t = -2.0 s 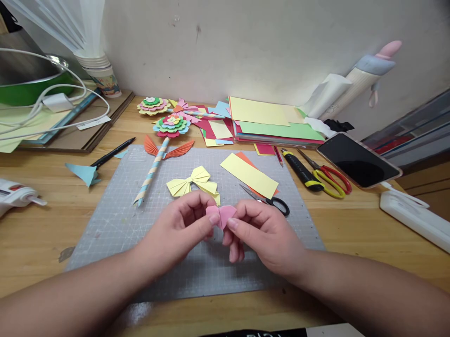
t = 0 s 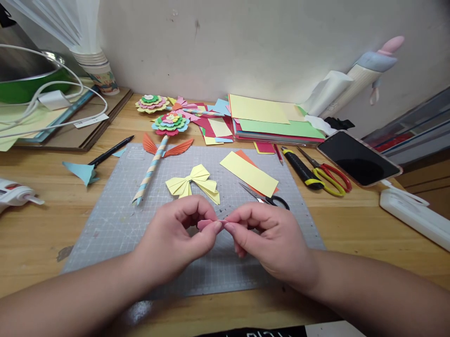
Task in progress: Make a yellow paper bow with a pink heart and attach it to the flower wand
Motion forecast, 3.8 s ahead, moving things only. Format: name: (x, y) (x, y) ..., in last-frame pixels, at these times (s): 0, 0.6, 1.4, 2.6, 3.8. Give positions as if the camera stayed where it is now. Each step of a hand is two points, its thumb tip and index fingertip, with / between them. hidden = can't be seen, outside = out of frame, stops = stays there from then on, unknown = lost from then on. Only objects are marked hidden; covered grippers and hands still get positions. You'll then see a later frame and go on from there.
pink paper heart: (215, 224) (214, 220) (222, 235) (222, 219) (222, 220)
left hand: (221, 223)/(213, 231) (223, 211)/(209, 223) (234, 224)/(221, 235) (230, 225)/(216, 234) (215, 227)/(212, 240)
right hand: (224, 225)/(225, 232) (221, 216)/(224, 227) (224, 226)/(238, 236) (228, 222)/(243, 228) (225, 223)/(229, 228)

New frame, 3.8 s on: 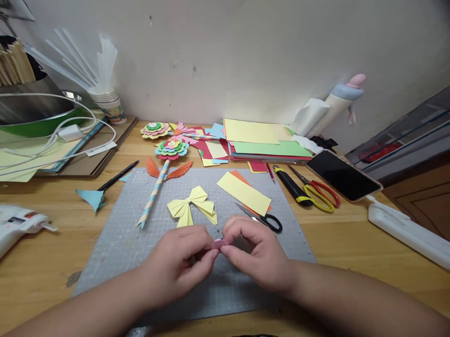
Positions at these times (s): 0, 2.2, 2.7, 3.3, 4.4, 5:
pink paper heart: (219, 243) (222, 211) (231, 212) (225, 209) (219, 213) (220, 213)
white hot glue gun: (15, 225) hidden (172, 264) (174, 263) (192, 267) (194, 267)
right hand: (221, 247)/(225, 252) (221, 212)/(225, 217) (225, 209)/(231, 214) (225, 212)/(224, 212) (226, 212)/(219, 210) (227, 213)/(218, 211)

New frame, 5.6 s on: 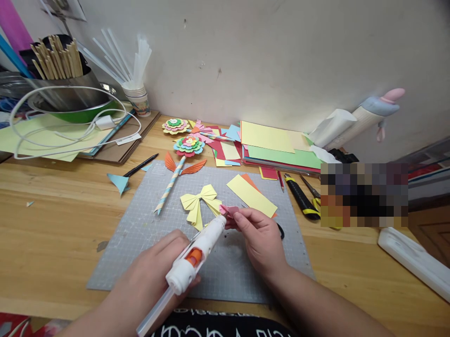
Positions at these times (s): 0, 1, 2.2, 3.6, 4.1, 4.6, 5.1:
pink paper heart: (229, 213) (228, 215) (217, 225) (213, 233) (213, 233) (215, 241) (224, 224)
white hot glue gun: (197, 254) (178, 238) (193, 202) (197, 210) (194, 208) (197, 209) (190, 203)
left hand: (192, 270)/(190, 275) (182, 249)/(189, 240) (220, 223)/(215, 227) (217, 234)/(210, 230) (216, 229)/(207, 226) (218, 229)/(211, 231) (205, 219)/(207, 228)
right hand: (234, 213)/(227, 212) (233, 214)/(227, 216) (218, 227)/(221, 237) (209, 240)/(218, 246) (210, 237)/(219, 245) (216, 234)/(224, 241) (228, 221)/(230, 232)

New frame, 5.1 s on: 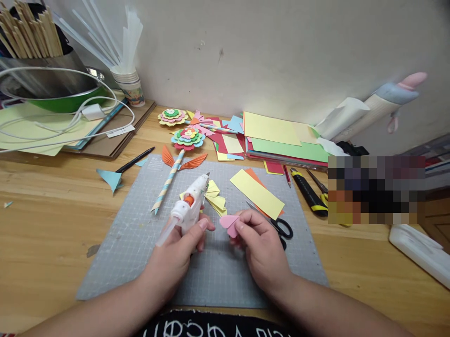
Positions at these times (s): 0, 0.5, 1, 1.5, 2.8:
pink paper heart: (230, 225) (257, 202) (252, 205) (247, 207) (246, 208)
white hot glue gun: (191, 201) (216, 230) (214, 230) (210, 220) (208, 221)
left hand: (208, 220)/(210, 229) (222, 249)/(223, 247) (221, 249)/(220, 244) (221, 231)/(220, 243) (218, 233)/(214, 253)
right hand: (235, 221)/(236, 233) (263, 200)/(264, 209) (256, 201)/(257, 212) (252, 202)/(251, 214) (251, 203)/(251, 215)

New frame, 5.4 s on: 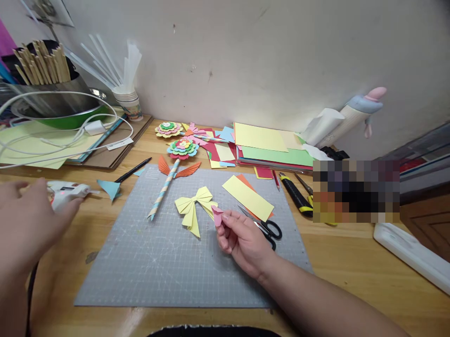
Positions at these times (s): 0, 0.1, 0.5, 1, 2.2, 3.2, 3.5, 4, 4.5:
pink paper heart: (217, 216) (217, 215) (218, 215) (210, 223) (213, 228) (217, 229) (212, 230) (212, 232) (213, 242)
right hand: (222, 214)/(222, 224) (221, 216)/(220, 224) (220, 220)/(220, 226) (216, 222)/(217, 232) (210, 230)/(223, 241) (217, 224)/(220, 234) (212, 228)/(217, 232) (214, 229)/(217, 239) (213, 235)/(220, 244)

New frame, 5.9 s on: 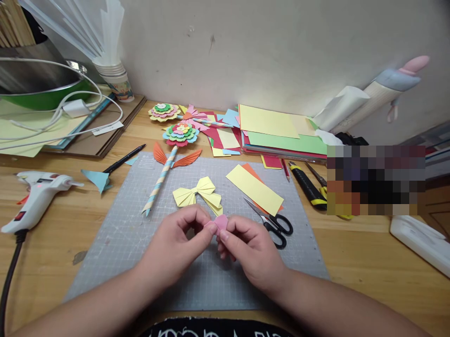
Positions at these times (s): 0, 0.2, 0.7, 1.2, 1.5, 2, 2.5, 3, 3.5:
pink paper heart: (218, 225) (217, 227) (219, 230) (225, 239) (221, 235) (223, 236) (226, 253) (221, 269) (221, 271)
left hand: (221, 224)/(213, 235) (223, 224)/(215, 237) (220, 229)/(216, 243) (213, 236)/(223, 233) (209, 231)/(217, 235) (211, 233)/(216, 236) (216, 245)/(211, 267) (216, 257)/(203, 269) (213, 254)/(204, 263)
right hand: (219, 231)/(226, 248) (219, 234)/(227, 250) (220, 238)/(224, 256) (227, 236)/(219, 237) (228, 236)/(226, 240) (232, 240)/(231, 244) (224, 244)/(231, 245) (219, 257)/(229, 261) (218, 254)/(228, 262)

